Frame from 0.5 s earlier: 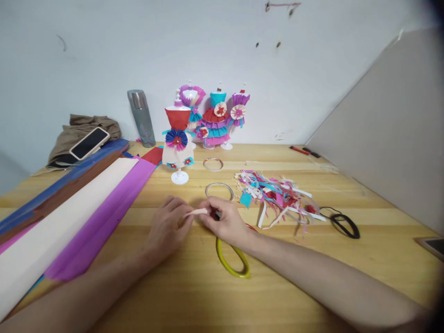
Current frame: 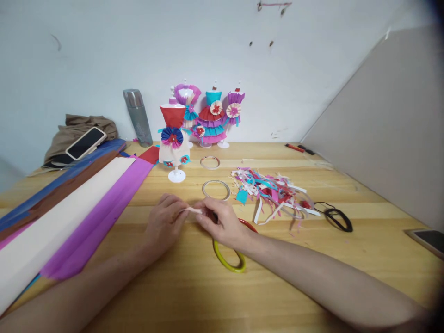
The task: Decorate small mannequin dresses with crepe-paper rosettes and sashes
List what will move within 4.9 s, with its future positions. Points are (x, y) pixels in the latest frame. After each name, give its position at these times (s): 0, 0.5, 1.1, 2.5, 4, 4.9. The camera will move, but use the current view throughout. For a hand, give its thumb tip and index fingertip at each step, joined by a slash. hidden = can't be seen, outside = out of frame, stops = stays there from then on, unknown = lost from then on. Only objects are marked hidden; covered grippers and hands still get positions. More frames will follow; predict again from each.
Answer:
pale pink pleated crepe-paper fan: (195, 210) (196, 213) (203, 220) (201, 221) (202, 217) (197, 208)
left hand: (188, 209)/(189, 213) (188, 208)/(192, 211) (192, 214)/(197, 219) (192, 214)/(195, 217) (193, 214)/(197, 216) (189, 208)/(191, 211)
right hand: (196, 214)/(194, 214) (196, 208)/(203, 217) (198, 204)/(202, 211) (197, 208)/(200, 209) (198, 207)/(195, 199) (193, 220)/(188, 192)

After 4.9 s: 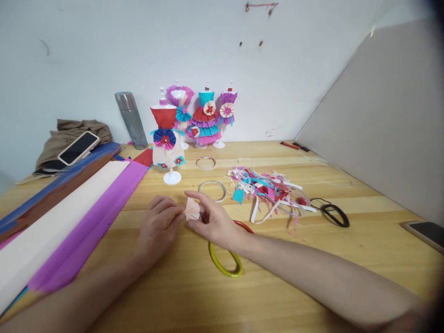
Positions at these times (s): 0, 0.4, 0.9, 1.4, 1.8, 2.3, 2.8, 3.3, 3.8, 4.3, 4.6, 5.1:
left hand: (183, 211)/(186, 213) (185, 212)/(190, 214) (185, 216)/(193, 218) (186, 216)/(191, 218) (185, 215)/(192, 217) (187, 216)/(193, 212) (190, 218)/(192, 209) (186, 214)/(188, 215) (186, 213)/(189, 215) (187, 215)/(189, 218) (186, 214)/(189, 218) (185, 212)/(186, 218)
right hand: (188, 222)/(183, 194) (193, 210)/(188, 190) (187, 223)/(183, 207) (189, 220)/(190, 217) (189, 220)/(191, 216) (188, 219)/(193, 216) (190, 215)/(194, 214) (188, 222)/(187, 212) (191, 222)/(185, 211) (190, 218)/(189, 216) (191, 211)/(191, 209) (192, 119)/(190, 118)

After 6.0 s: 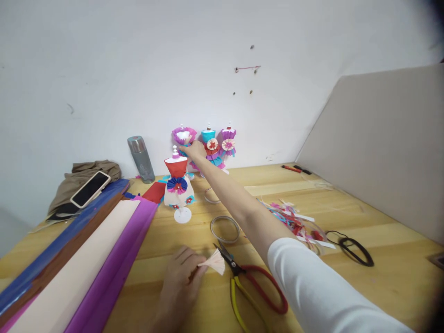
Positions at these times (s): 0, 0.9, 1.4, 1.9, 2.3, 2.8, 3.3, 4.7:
pale pink pleated crepe-paper fan: (215, 263) (244, 314) outside (174, 246) (187, 231) (195, 247) (186, 237) (185, 237)
mini mannequin in purple and cream dress with teal sash: (184, 145) (216, 159) (189, 287) (192, 295) stops
teal pleated paper rosette: (183, 151) (231, 166) (198, 288) (191, 291) (191, 291) (191, 291) (191, 291) (205, 287)
left hand: (205, 262)/(206, 269) (228, 306)/(234, 305) outside (172, 258)/(170, 262) (185, 241)/(184, 250) (183, 249)/(186, 253) (175, 246)/(177, 246) (175, 246)/(179, 246)
right hand: (180, 147)/(189, 146) (215, 161)/(218, 160) (184, 302)/(189, 284) (185, 273)/(187, 277) (188, 276)/(186, 282) (202, 246)/(189, 243) (184, 265)/(194, 276) (194, 273)/(196, 269)

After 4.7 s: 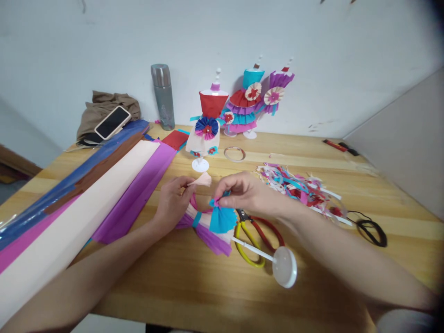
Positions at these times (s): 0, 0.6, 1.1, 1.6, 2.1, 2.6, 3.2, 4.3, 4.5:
pale pink pleated crepe-paper fan: (203, 179) (196, 170) (217, 192) (223, 179) (226, 177) (228, 171) (214, 169) (240, 193) (248, 187)
teal pleated paper rosette: (222, 217) (208, 190) (219, 194) stops
left hand: (192, 185)/(196, 186) (186, 176)/(188, 178) (209, 192)/(213, 193) (213, 182)/(213, 179) (228, 184)/(221, 179) (231, 175)/(223, 173) (209, 161)/(206, 163) (251, 184)/(241, 182) (254, 176)/(247, 178)
right hand: (215, 205)/(215, 204) (208, 181)/(202, 181) (206, 203)/(204, 185) (220, 180)/(216, 181) (222, 177)/(223, 179) (226, 175)/(228, 176) (260, 184)/(252, 184) (257, 191)/(258, 190) (259, 194)/(259, 193)

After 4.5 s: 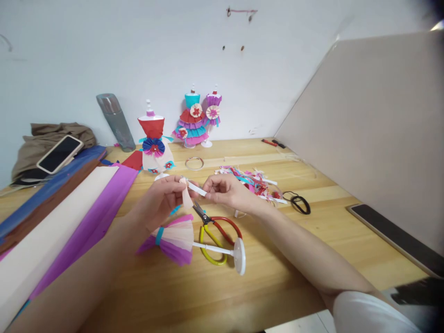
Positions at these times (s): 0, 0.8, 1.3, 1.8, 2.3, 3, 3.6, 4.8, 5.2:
pale pink pleated crepe-paper fan: (187, 196) (190, 197) (196, 200) (188, 200) (190, 204) (195, 199) (183, 207) (185, 199) (194, 199)
thin white tape roll: (195, 188) (193, 178) (196, 171) (198, 182) (202, 176) (205, 182) (197, 188) stops
left hand: (189, 186)/(186, 188) (191, 187)/(189, 189) (198, 193)/(192, 192) (192, 192)/(186, 193) (200, 198)/(194, 196) (195, 200)/(193, 205) (194, 203)/(187, 201) (192, 196)/(186, 196) (191, 202)/(191, 206)
right hand: (202, 199)/(205, 198) (209, 185)/(207, 184) (208, 193)/(199, 185) (209, 188)/(206, 193) (208, 185)/(206, 190) (206, 189)/(201, 194) (202, 192)/(200, 190) (208, 195)/(198, 195) (196, 203)/(194, 201)

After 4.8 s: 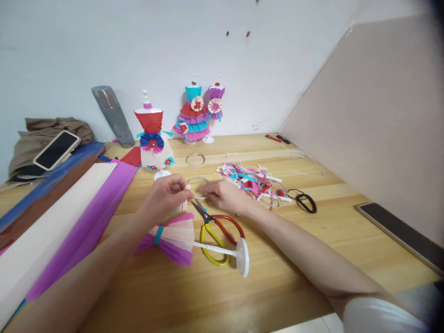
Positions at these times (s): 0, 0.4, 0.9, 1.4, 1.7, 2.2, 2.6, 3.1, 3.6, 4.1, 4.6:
pale pink pleated crepe-paper fan: (185, 197) (195, 197) (192, 197) (213, 201) (205, 220) (199, 199) (199, 197) (187, 185) (186, 182) hidden hidden
left hand: (192, 194)/(186, 194) (192, 200)/(191, 205) (198, 198)/(204, 190) (171, 170)/(191, 176) (190, 181)/(196, 193) (207, 202)/(203, 212) (199, 198)/(195, 213) (189, 184)/(182, 199) (187, 181)/(182, 198) (196, 191)/(191, 206) (195, 192)/(190, 209)
right hand: (210, 193)/(199, 193) (197, 201)/(195, 199) (203, 194)/(206, 200) (217, 189)/(214, 192) (213, 203)/(213, 204) (205, 196)/(208, 202) (203, 195)/(208, 202) (203, 196)/(200, 195) (206, 188)/(206, 191) (202, 191)/(202, 195) (200, 193)/(200, 199)

